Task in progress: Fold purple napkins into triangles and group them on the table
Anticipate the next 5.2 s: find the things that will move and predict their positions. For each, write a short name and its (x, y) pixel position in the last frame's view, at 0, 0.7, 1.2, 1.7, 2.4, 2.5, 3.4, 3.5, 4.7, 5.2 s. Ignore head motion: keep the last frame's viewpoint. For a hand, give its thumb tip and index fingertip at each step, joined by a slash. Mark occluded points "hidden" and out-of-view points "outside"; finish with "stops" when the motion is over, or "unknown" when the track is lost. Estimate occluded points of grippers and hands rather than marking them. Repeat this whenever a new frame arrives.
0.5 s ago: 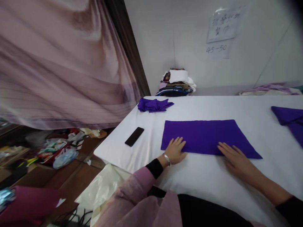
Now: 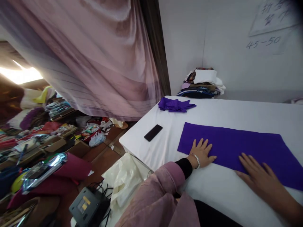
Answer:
left hand: (217, 157)/(212, 144) (217, 156)/(212, 144) (213, 153)/(208, 140) (193, 135)/(187, 128) unknown
right hand: (232, 173)/(231, 156) (215, 160)/(215, 147) (280, 176)/(270, 169) (276, 174)/(268, 166) (216, 137)/(218, 129) (238, 135)/(242, 130) (283, 162)/(288, 152) (274, 158)/(281, 149) (224, 142)/(227, 134) (236, 134)/(240, 128)

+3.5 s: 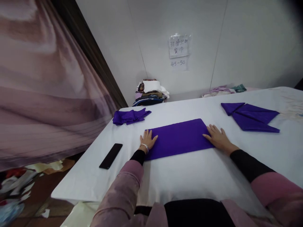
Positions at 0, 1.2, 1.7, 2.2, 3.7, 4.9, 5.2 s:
purple cloth napkin: (178, 138) (178, 138) (178, 138) (178, 138) (178, 138) (188, 135) (192, 132)
left hand: (158, 136)/(153, 131) (161, 138)/(157, 132) (163, 133)/(158, 129) (163, 131)/(157, 127) (147, 153)/(140, 148) (181, 136)/(175, 124) (199, 147)/(194, 130)
right hand: (202, 135)/(204, 127) (176, 137)/(177, 129) (182, 127)/(184, 122) (172, 135)/(173, 128) (212, 145)/(212, 136) (174, 137)/(173, 133) (195, 136)/(195, 136)

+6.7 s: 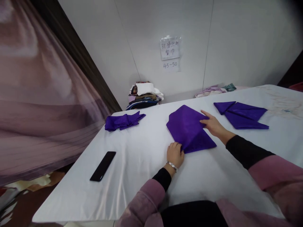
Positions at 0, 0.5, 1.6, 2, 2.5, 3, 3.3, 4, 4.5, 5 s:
purple cloth napkin: (189, 129) (191, 135) (190, 137) stops
left hand: (182, 151)/(183, 146) (180, 155)/(182, 153) (176, 155)/(178, 153) (176, 155)/(179, 154) (182, 152)/(184, 150) (195, 161)/(188, 145) (196, 162)/(186, 145) (195, 161)/(185, 145) (195, 160)/(185, 145) (189, 155)/(187, 145)
right hand: (199, 122)/(200, 111) (211, 137)/(213, 130) (213, 143)/(211, 137) (212, 143)/(210, 138) (204, 142)/(199, 136) (174, 147)/(168, 140) (170, 137)/(166, 132) (180, 144)/(177, 136) (196, 147)/(194, 136) (206, 154)/(199, 144)

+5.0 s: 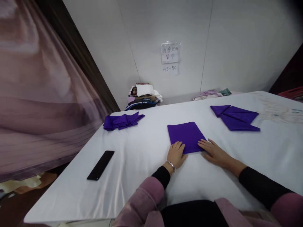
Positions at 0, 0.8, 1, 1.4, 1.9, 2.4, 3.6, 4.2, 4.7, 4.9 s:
purple cloth napkin: (187, 136) (182, 147) (182, 148) (182, 150) (182, 150) (182, 150) (177, 146) stops
left hand: (187, 155)/(185, 145) (161, 155)/(167, 148) (162, 160)/(168, 152) (171, 152)/(166, 141) (173, 152)/(165, 143) (175, 154)/(166, 144) (155, 158)/(161, 152) (171, 157)/(162, 147) (173, 160)/(163, 150) (173, 161)/(163, 151)
right hand: (203, 154)/(196, 144) (183, 170)/(174, 168) (178, 176)/(175, 174) (161, 153)/(158, 142) (175, 132)/(174, 128) (185, 149)/(181, 140) (202, 155)/(196, 149) (165, 151)/(160, 143) (158, 145)/(157, 137) (162, 139)/(161, 132)

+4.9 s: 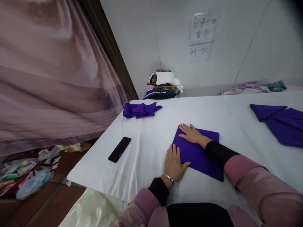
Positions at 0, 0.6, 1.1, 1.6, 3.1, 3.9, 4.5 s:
purple cloth napkin: (198, 148) (198, 148) (198, 148) (198, 148) (196, 145) (198, 155) (194, 150)
left hand: (190, 162)/(179, 148) (188, 133)/(185, 126) (187, 133)/(181, 125) (186, 133)/(181, 125) (193, 162)/(198, 162) (187, 166)/(184, 152) (177, 156)/(174, 147)
right hand: (179, 135)/(178, 127) (186, 140)/(186, 130) (207, 138)/(207, 129) (193, 139)/(193, 128) (221, 172)/(210, 158) (204, 149)/(204, 151) (196, 138)/(194, 132)

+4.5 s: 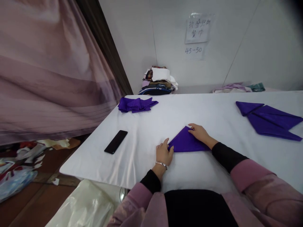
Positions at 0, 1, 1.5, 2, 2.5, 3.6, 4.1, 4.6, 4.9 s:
left hand: (172, 147)/(169, 139) (167, 148)/(166, 142) (165, 151)/(164, 146) (165, 152)/(166, 150) (162, 151)/(165, 150) (190, 141)/(186, 131) stops
right hand: (189, 130)/(187, 126) (190, 130)/(190, 125) (190, 130)/(190, 125) (190, 130)/(190, 125) (189, 130)/(190, 125) (186, 130)/(185, 124) (194, 131)/(194, 125) (212, 131)/(212, 126) (192, 137)/(189, 128)

